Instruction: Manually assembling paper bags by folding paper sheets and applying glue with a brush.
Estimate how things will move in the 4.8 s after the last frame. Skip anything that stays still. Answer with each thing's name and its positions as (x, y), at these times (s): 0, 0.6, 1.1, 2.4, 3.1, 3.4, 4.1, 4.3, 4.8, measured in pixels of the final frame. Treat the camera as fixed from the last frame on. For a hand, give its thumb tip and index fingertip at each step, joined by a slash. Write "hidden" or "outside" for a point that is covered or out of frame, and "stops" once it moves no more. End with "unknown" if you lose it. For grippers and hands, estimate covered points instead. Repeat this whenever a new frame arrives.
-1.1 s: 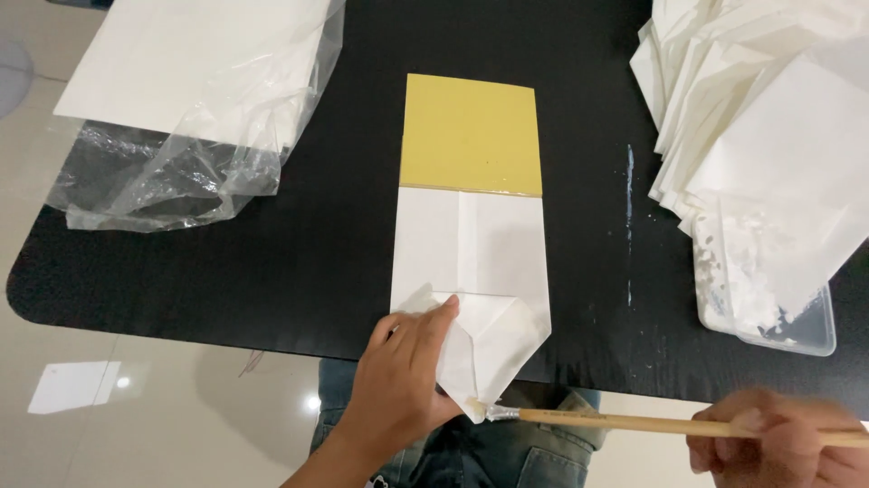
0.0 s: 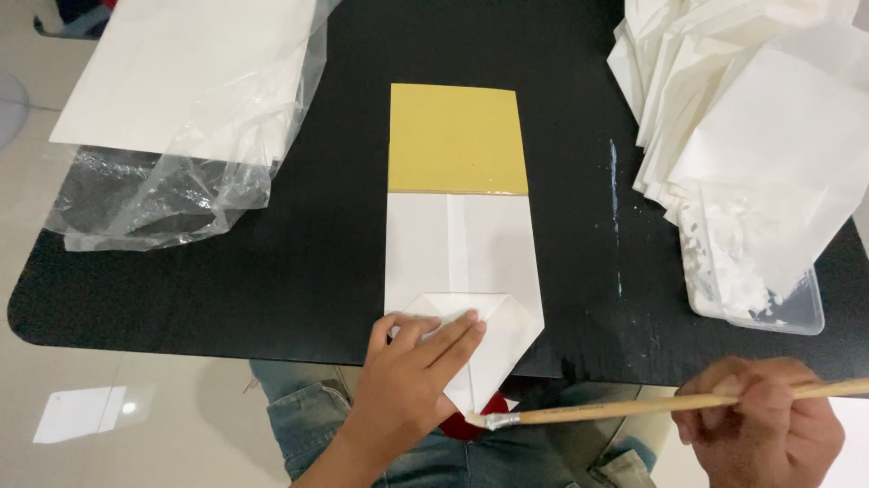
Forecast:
wooden glue brush: (665, 404) (684, 417) (685, 404) (651, 462) (647, 470) (824, 333) (797, 332) (791, 315) (791, 315)
white folded paper bag: (462, 291) (462, 289) (460, 287) (460, 287) (458, 286) (457, 284) (460, 273) (455, 273) (457, 296)
left hand: (460, 378)/(476, 327) (465, 374)/(477, 343) (467, 378)/(477, 341) (471, 377)/(478, 341) (468, 378)/(474, 340) (479, 373)/(474, 314) (475, 342)/(476, 244) (463, 329)/(477, 286) (445, 406)/(456, 360)
right hand: (757, 372)/(733, 389) (765, 400)/(746, 425) (788, 393)/(749, 416) (742, 486)/outside outside outside/(843, 447) (822, 380)/(837, 370) (730, 441)/(782, 450) (470, 426)/(467, 374)

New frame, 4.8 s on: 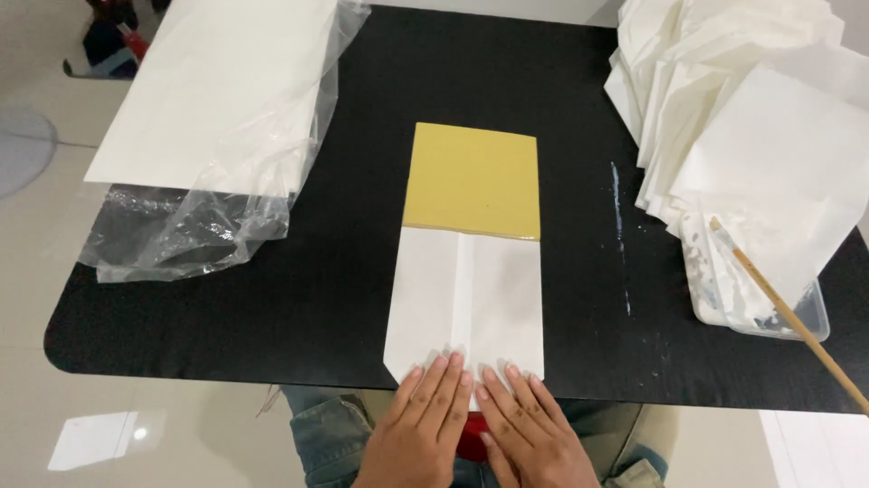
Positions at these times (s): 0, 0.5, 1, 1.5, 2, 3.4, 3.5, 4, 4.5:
white folded paper bag: (466, 314) (465, 328) (463, 320) (462, 335) (461, 350) (437, 244) (441, 242) (438, 223) (426, 215)
yellow cardboard template: (474, 180) (474, 180) (474, 180) (446, 164) (434, 286) (449, 172) (448, 166) (456, 157) (467, 138)
left hand: (460, 423)/(468, 378) (509, 375)/(461, 318) (529, 378)/(487, 316) unknown
right hand: (485, 443)/(479, 391) (472, 323)/(473, 277) (414, 194)/(437, 148) (404, 235)/(429, 189) (423, 383)/(432, 339) (437, 146)/(461, 121) (437, 140)/(461, 115) (447, 121)/(499, 110) (478, 101)/(517, 112)

